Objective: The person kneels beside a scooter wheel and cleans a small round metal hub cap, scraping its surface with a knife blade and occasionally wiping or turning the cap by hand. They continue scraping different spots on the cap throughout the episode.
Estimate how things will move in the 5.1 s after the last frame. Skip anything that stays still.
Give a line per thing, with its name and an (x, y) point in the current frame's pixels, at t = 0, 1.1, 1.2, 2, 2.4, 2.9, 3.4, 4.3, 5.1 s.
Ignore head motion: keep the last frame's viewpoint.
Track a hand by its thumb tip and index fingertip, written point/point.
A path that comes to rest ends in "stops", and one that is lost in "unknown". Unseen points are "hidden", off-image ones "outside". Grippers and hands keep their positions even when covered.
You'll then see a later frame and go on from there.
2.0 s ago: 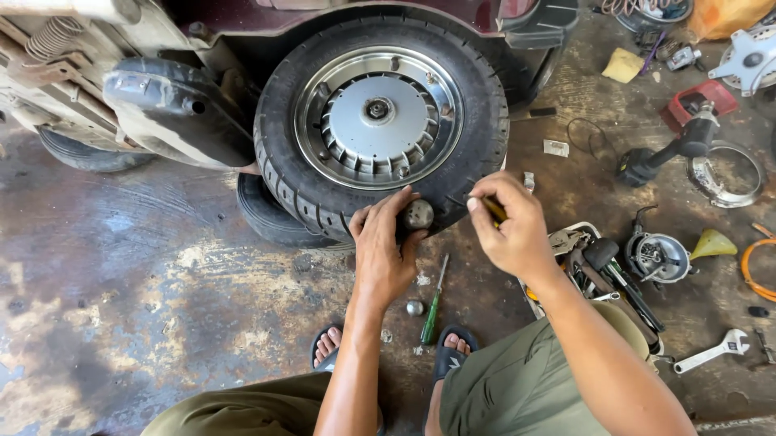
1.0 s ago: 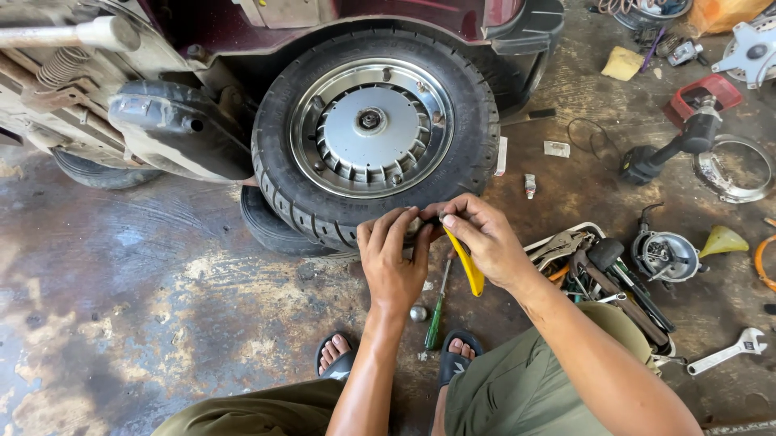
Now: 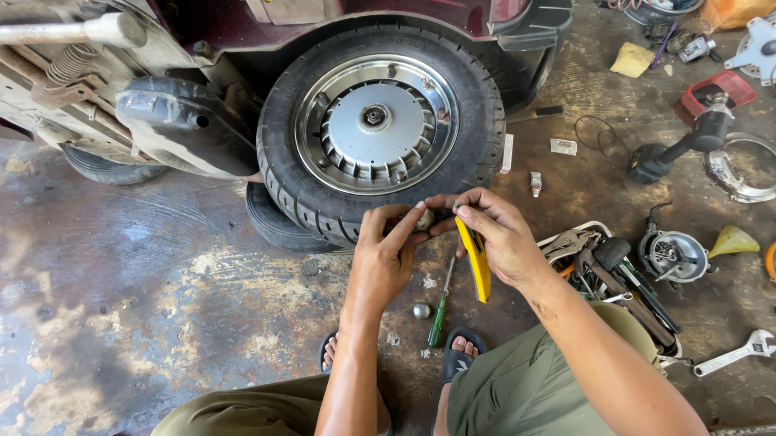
yellow utility knife: (473, 254) (473, 229) (475, 228) (486, 220) stops
right hand: (462, 208)/(461, 207) (449, 219)/(449, 215) (448, 217)/(449, 217) (440, 215)/(434, 212) (440, 220)/(433, 215) (443, 212)/(437, 210) (441, 218)/(434, 216) stops

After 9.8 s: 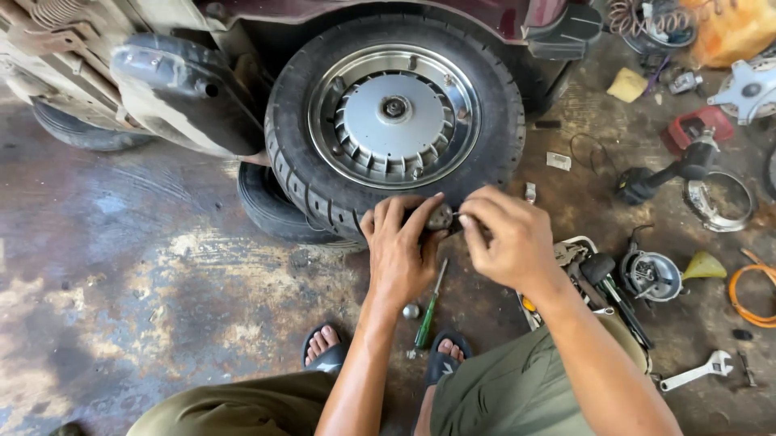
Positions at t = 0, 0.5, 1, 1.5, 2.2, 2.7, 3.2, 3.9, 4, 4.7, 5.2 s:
yellow utility knife: (500, 224) (522, 219) (506, 227) (486, 226) (491, 229) (500, 227) stops
left hand: (448, 234)/(443, 195) (442, 230)/(452, 231) (450, 235)/(438, 189) (457, 238)/(440, 196) stops
right hand: (467, 215)/(462, 216) (501, 201)/(496, 205) (481, 213)/(478, 216) (463, 219)/(458, 219) (461, 215)/(455, 217) (459, 216)/(453, 214) (457, 218)/(453, 215) (461, 219)/(458, 218) stops

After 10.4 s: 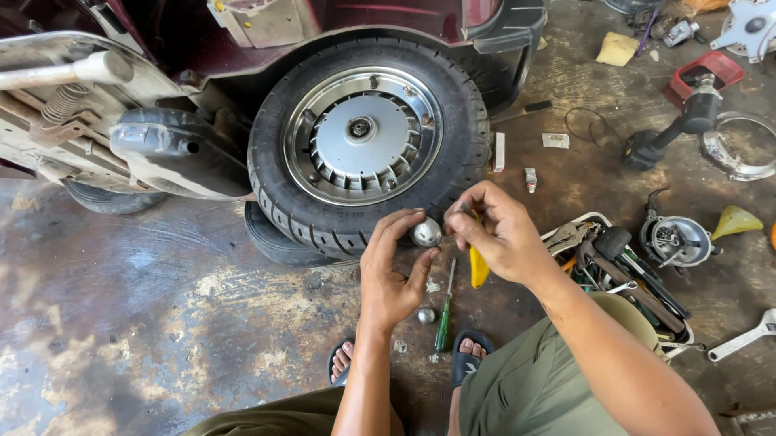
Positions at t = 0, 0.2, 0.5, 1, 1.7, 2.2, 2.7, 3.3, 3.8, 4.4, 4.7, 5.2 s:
small round metal hub cap: (426, 233) (428, 232) (427, 235) (427, 233) (410, 224) (408, 225) (409, 227) (410, 225) (405, 225) (405, 228) (409, 228) (412, 225)
yellow utility knife: (478, 253) (473, 251) (487, 245) (480, 252) (459, 224) (456, 228) (457, 231) (455, 228) (454, 225) (472, 215) (480, 216) (464, 222)
left hand: (438, 248)/(423, 215) (437, 248)/(423, 216) (437, 248)/(422, 217) (442, 250)/(417, 214) (422, 236)/(406, 204) (421, 233)/(406, 205) (422, 236)/(407, 208) (422, 233)/(409, 207) (426, 236)/(400, 206) (421, 239)/(420, 215) (422, 240)/(425, 230) (433, 242)/(409, 210)
right hand: (456, 219)/(458, 214) (438, 237)/(448, 223) (455, 243)/(456, 218) (449, 236)/(446, 222) (435, 221)/(432, 217) (431, 221)/(428, 224) (430, 221)/(429, 225) (428, 230)/(428, 236) (433, 221)/(432, 221) (448, 203)/(448, 205) (458, 203)/(456, 207) (440, 214)/(439, 215)

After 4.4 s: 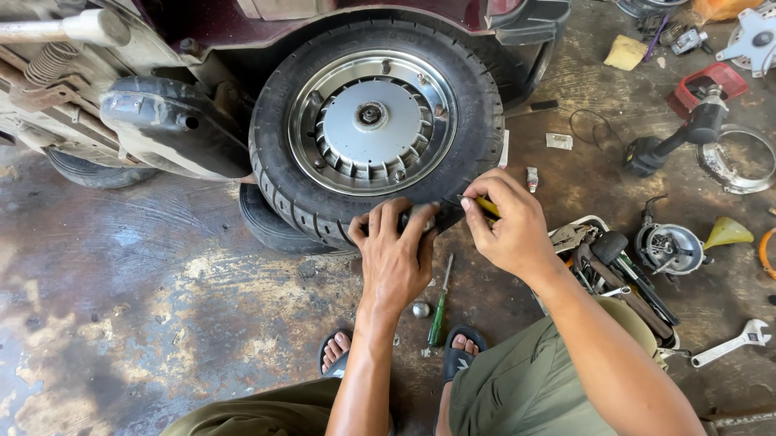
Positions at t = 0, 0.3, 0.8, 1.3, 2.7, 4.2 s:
yellow utility knife: (490, 210) (499, 212) (482, 217) (490, 219) (489, 225) (494, 227)
left hand: (434, 231)/(434, 207) (436, 233)/(441, 223) (447, 236)/(425, 201) stops
right hand: (466, 196)/(466, 198) (477, 196)/(475, 200) (458, 207)/(456, 208) (449, 209)/(446, 209) (457, 213)/(456, 209) (451, 219)/(451, 218)

